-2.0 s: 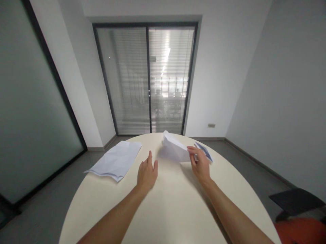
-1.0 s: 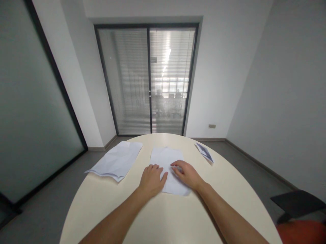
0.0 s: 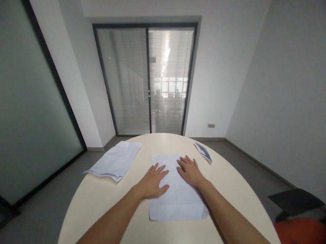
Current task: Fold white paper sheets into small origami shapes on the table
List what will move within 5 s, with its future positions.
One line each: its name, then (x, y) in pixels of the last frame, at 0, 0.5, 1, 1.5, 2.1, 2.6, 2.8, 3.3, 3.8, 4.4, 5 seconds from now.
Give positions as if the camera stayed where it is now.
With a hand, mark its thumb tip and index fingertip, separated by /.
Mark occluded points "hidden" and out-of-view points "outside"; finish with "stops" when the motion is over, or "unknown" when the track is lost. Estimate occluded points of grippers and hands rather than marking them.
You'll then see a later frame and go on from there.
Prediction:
white paper sheet: (174, 184) (175, 188) (165, 172) (167, 165) (165, 161) (166, 159) (166, 158) (167, 158) (168, 161) (170, 160) (171, 162)
left hand: (167, 187)/(170, 172) (168, 190)/(172, 174) (159, 171)/(159, 165) (167, 190)/(170, 174) (166, 179)/(165, 170) (165, 177)/(166, 174) (163, 171)/(164, 170) (160, 170)/(160, 167) (157, 164)/(155, 162) (156, 164)/(154, 165) (154, 162)/(153, 163)
right hand: (177, 168)/(177, 161) (176, 169)/(176, 161) (172, 176)/(170, 165) (176, 169)/(174, 163) (171, 186)/(169, 166) (172, 177)/(170, 167) (175, 178)/(172, 169) (182, 160)/(183, 166) (186, 156)/(186, 161) (187, 156)/(186, 159) (186, 155)/(185, 157)

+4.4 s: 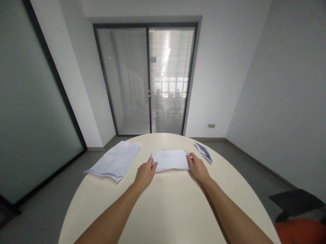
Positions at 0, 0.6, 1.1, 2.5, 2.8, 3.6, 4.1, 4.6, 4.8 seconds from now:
white paper sheet: (170, 160) (171, 162) (171, 163) (171, 169) (167, 175) (168, 175) (166, 174) (169, 173) (170, 173)
left hand: (156, 163)/(154, 165) (154, 162)/(153, 163) (155, 163)/(154, 158) (164, 178)/(165, 168) (167, 182)/(169, 170) (169, 183)/(167, 168) (165, 178)/(164, 165) stops
right hand: (188, 156)/(187, 159) (186, 155)/(185, 157) (186, 160)/(186, 161) (181, 163)/(180, 160) (168, 167)/(166, 160) (171, 169)/(170, 161) (167, 175)/(166, 164) (173, 170)/(174, 161) (174, 168)/(175, 161)

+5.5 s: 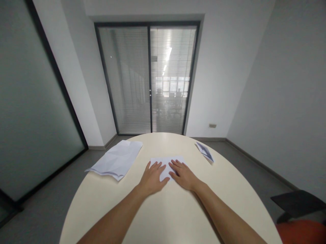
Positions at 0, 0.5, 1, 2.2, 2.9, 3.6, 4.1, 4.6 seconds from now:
white paper sheet: (168, 169) (170, 168) (165, 163) (166, 162) (165, 160) (167, 157) (170, 152) (171, 158)
left hand: (168, 177)/(166, 166) (169, 178)/(164, 165) (163, 171)/(159, 163) (164, 173)/(165, 168) (163, 169)/(164, 168) (158, 162)/(160, 161) (158, 160)/(155, 147) (169, 177)/(171, 160)
right hand: (170, 173)/(169, 163) (178, 167)/(176, 161) (172, 173)/(170, 165) (170, 172)/(170, 165) (171, 169)/(169, 169) (176, 162)/(173, 162) (183, 154)/(180, 155) (181, 155)/(183, 148)

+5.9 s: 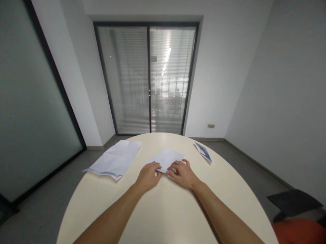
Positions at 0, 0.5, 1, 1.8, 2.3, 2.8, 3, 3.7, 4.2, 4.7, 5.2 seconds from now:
left hand: (158, 172)/(162, 168) (157, 169)/(161, 166) (152, 164)/(155, 164) (151, 161)/(153, 158) (159, 167)/(161, 168) (160, 168)/(163, 170) (162, 170)/(164, 172) (158, 167)/(160, 158) (156, 166)/(156, 158) (155, 167)/(156, 161) (160, 170)/(158, 164)
right hand: (167, 172)/(167, 171) (168, 174)/(164, 168) (171, 169)/(166, 172) (173, 164)/(171, 171) (169, 172)/(167, 173) (170, 169)/(169, 174) (170, 171)/(168, 173) (170, 170)/(168, 170) (171, 171)/(165, 162) (170, 178)/(161, 174) (168, 178)/(161, 175)

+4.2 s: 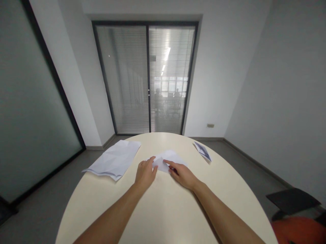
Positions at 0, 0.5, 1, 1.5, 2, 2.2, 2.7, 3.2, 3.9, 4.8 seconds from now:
white paper sheet: (167, 161) (165, 162) (165, 164) (166, 171) (168, 174) (168, 176) (173, 189) (173, 188) (166, 172) (166, 167)
left hand: (156, 166)/(156, 158) (155, 166)/(155, 161) (160, 170)/(157, 164) (164, 176)/(162, 165) (165, 177)/(161, 164) (165, 178)/(162, 164) (166, 187)/(168, 169) (167, 187)/(172, 178) (164, 177)/(164, 167) (165, 177)/(164, 168)
right hand: (171, 171)/(164, 162) (169, 178)/(160, 174) (167, 177)/(161, 174) (168, 174)/(163, 171) (169, 170)/(168, 163) (167, 171)/(165, 164) (167, 169)/(165, 165) (168, 169)/(166, 163) (168, 171)/(164, 164) (168, 173)/(170, 162)

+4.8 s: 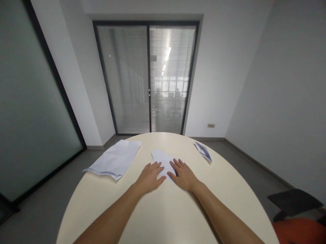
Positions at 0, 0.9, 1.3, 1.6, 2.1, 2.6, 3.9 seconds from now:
white paper sheet: (167, 167) (166, 166) (164, 163) stops
left hand: (165, 177)/(165, 168) (165, 176)/(166, 169) (164, 176)/(165, 167) (163, 176)/(165, 167) (163, 171)/(164, 170) (162, 170)/(164, 169) (165, 177)/(170, 174)
right hand: (168, 173)/(171, 162) (169, 173)/(170, 162) (166, 185)/(163, 167) (166, 179)/(162, 168) (167, 172)/(164, 173) (171, 169)/(168, 162) (171, 168)/(167, 164)

